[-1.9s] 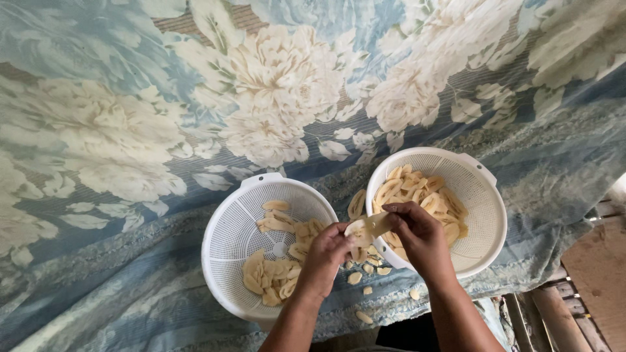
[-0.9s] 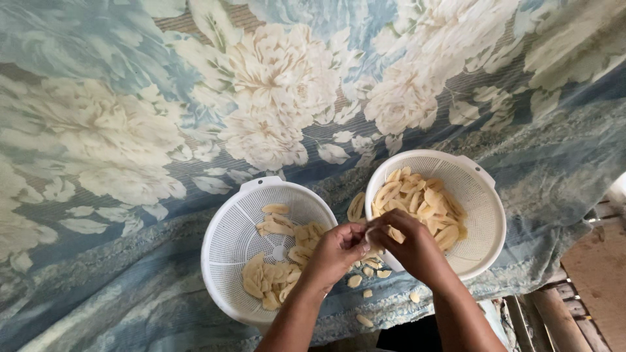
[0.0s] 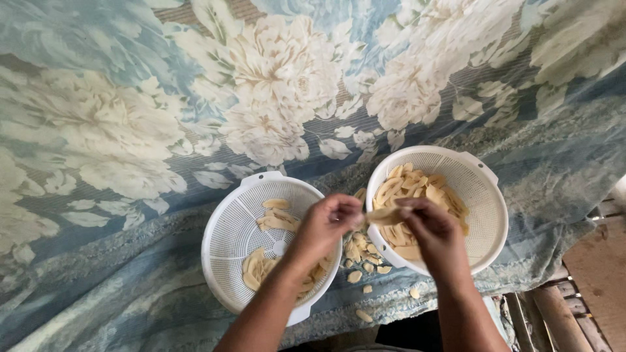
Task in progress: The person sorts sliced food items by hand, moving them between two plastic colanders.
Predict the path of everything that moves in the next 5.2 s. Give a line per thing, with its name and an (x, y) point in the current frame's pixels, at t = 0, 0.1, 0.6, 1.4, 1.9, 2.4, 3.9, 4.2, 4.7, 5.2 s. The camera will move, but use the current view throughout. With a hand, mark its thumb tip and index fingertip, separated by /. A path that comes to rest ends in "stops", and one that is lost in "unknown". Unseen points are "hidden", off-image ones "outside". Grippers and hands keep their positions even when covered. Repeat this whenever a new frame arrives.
thin pale banana slice: (385, 216) (412, 206) (400, 206) hidden hidden hidden hidden hidden hidden hidden
small pale banana slice: hidden hidden (309, 241) (320, 237) (329, 235) (443, 191) hidden hidden hidden hidden
fanned bunch of banana slices: hidden hidden hidden hidden hidden (284, 266) (314, 210) (321, 206) (324, 203) (345, 195)
left hand: (358, 219)/(360, 210) (335, 221)/(336, 213) (308, 241)/(308, 240) (304, 251)/(297, 243) (330, 236)/(331, 233) (282, 277)/(282, 256) (314, 220)/(315, 209) (326, 220)/(321, 202) (316, 216)/(315, 191) (343, 214)/(341, 192)
right hand: (405, 215)/(398, 207) (431, 203)/(422, 197) (412, 207)/(408, 202) (430, 194)/(428, 184) (339, 241)/(335, 225) (436, 193)/(434, 181) (328, 235)/(326, 219) (335, 234)/(338, 215) (409, 199)/(408, 186) (351, 219)/(355, 206)

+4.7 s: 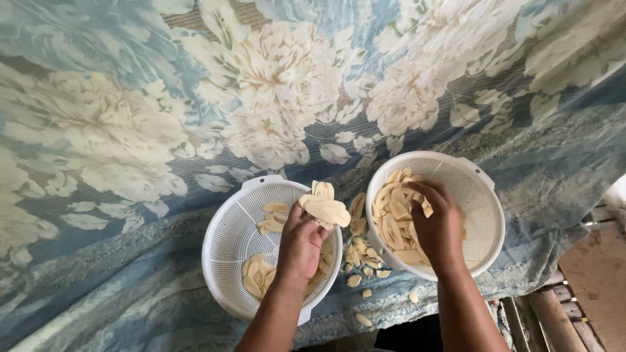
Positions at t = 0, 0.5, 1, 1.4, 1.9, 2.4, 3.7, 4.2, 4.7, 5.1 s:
fanned bunch of banana slices: (325, 206) (346, 198) (346, 197) (349, 203) (351, 202) (349, 208) (367, 214) (366, 209) (366, 209) (361, 212)
left hand: (317, 219)/(316, 194) (344, 217)/(342, 195) (344, 211)/(344, 196) (341, 209)/(341, 193) (347, 214)/(346, 197) (344, 208)/(343, 199) (364, 229)/(365, 198) (357, 220)/(358, 191) (354, 215)/(355, 198) (353, 213)/(354, 197)
right hand: (409, 202)/(407, 189) (352, 222)/(356, 208) (366, 210)/(364, 203) (400, 196)/(400, 185) (372, 214)/(373, 199) (397, 203)/(398, 197) (374, 220)/(376, 209) (392, 214)/(398, 201) (372, 231)/(376, 216) (366, 235)/(374, 222)

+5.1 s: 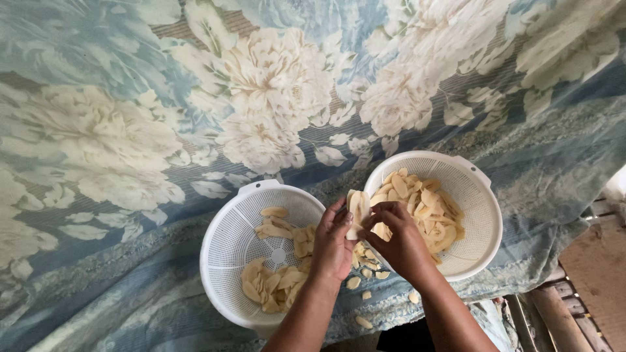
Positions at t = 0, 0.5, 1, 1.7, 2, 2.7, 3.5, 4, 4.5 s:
small stack of long banana slices: (275, 229) (275, 229) (275, 229) (275, 229) (275, 229) (275, 229) (283, 228) (280, 229) (312, 215)
left hand: (349, 214)/(349, 198) (355, 216)/(357, 202) (364, 218)/(366, 208) (345, 215)/(356, 212) (351, 218)/(361, 220) (349, 214)/(358, 216) (277, 232)/(283, 215) (281, 238)/(281, 229) (317, 218)/(318, 217)
right hand: (363, 235)/(370, 222) (389, 206)/(393, 193) (381, 210)/(376, 198) (372, 229)/(370, 210) (363, 236)/(367, 226) (433, 196)/(440, 188) (427, 205)/(427, 198) (397, 217)/(396, 209) (330, 244)/(327, 227)

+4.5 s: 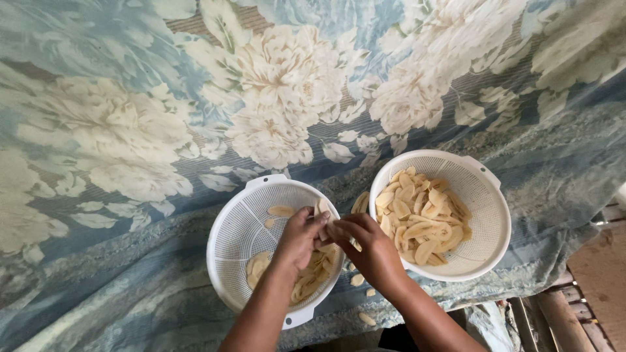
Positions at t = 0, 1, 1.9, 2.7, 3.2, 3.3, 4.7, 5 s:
small stack of long banana slices: (322, 212) (351, 210) (343, 208) (418, 218) (408, 227) (411, 228) hidden hidden
loose bunch of banana slices: hidden hidden hidden hidden hidden hidden (297, 223) (316, 240)
left hand: (326, 216)/(327, 214) (364, 220)/(355, 204) (356, 213)/(350, 202) (342, 227)/(344, 219) (408, 239)/(408, 219) (406, 243)/(406, 225) (296, 219)/(294, 214) (318, 234)/(322, 223)
right hand: (338, 242)/(336, 225) (368, 224)/(372, 213) (428, 212)/(423, 201) (436, 212)/(433, 205) (423, 215)/(419, 210) (427, 213)/(424, 207) (367, 233)/(364, 226) (331, 244)/(326, 226)

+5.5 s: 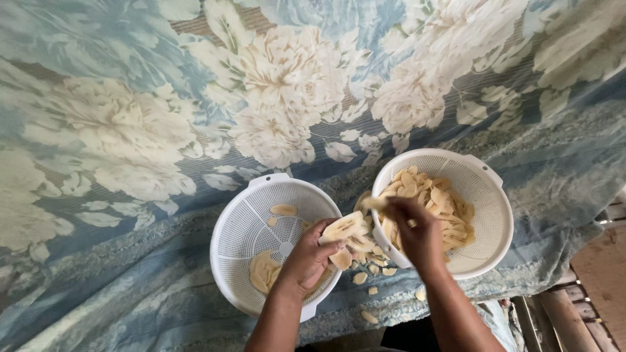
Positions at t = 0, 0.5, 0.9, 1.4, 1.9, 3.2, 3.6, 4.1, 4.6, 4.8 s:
loose bunch of banana slices: (346, 236) (347, 230) (337, 223) (336, 221) (337, 233) (342, 233) (352, 238) (330, 237) (347, 235) (367, 225)
left hand: (342, 243)/(345, 224) (343, 233)/(350, 215) (320, 220)/(332, 207) (319, 220)/(332, 208) (338, 240)/(339, 220) (340, 234)/(343, 220) (352, 235)/(357, 227) (322, 220)/(340, 214) (331, 223)/(351, 205) (331, 223)/(348, 204)
right hand: (391, 211)/(389, 203) (358, 242)/(356, 232) (357, 252)/(359, 238) (356, 244)/(354, 237) (357, 241)/(351, 220) (375, 230)/(372, 219) (384, 226)/(384, 212) (421, 207)/(420, 201) (353, 243)/(357, 227) (381, 230)/(378, 217)

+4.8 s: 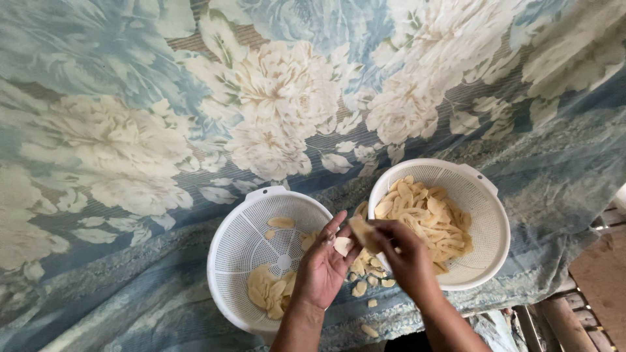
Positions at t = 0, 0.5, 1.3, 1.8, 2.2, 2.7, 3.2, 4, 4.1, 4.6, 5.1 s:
small stack of oval banana slices: hidden hidden hidden (311, 232) (339, 242) (343, 239) (344, 242) hidden hidden hidden hidden
left hand: (328, 233)/(344, 214) (331, 217)/(363, 208) (310, 247)/(306, 233) (312, 231)/(311, 221) (340, 251)/(345, 241) (340, 242)/(347, 230) (345, 242)/(346, 232) (321, 281)/(332, 260) (324, 276)/(331, 261) (327, 273)/(324, 260) (317, 260)/(318, 258)
right hand: (377, 239)/(375, 226) (363, 251)/(360, 241) (411, 224)/(412, 219) (378, 240)/(376, 234) (352, 260)/(346, 245) (412, 216)/(408, 207) (388, 228)/(383, 219) (424, 216)/(421, 213) (423, 217)/(419, 214) (390, 229)/(386, 224) (374, 236)/(371, 231)

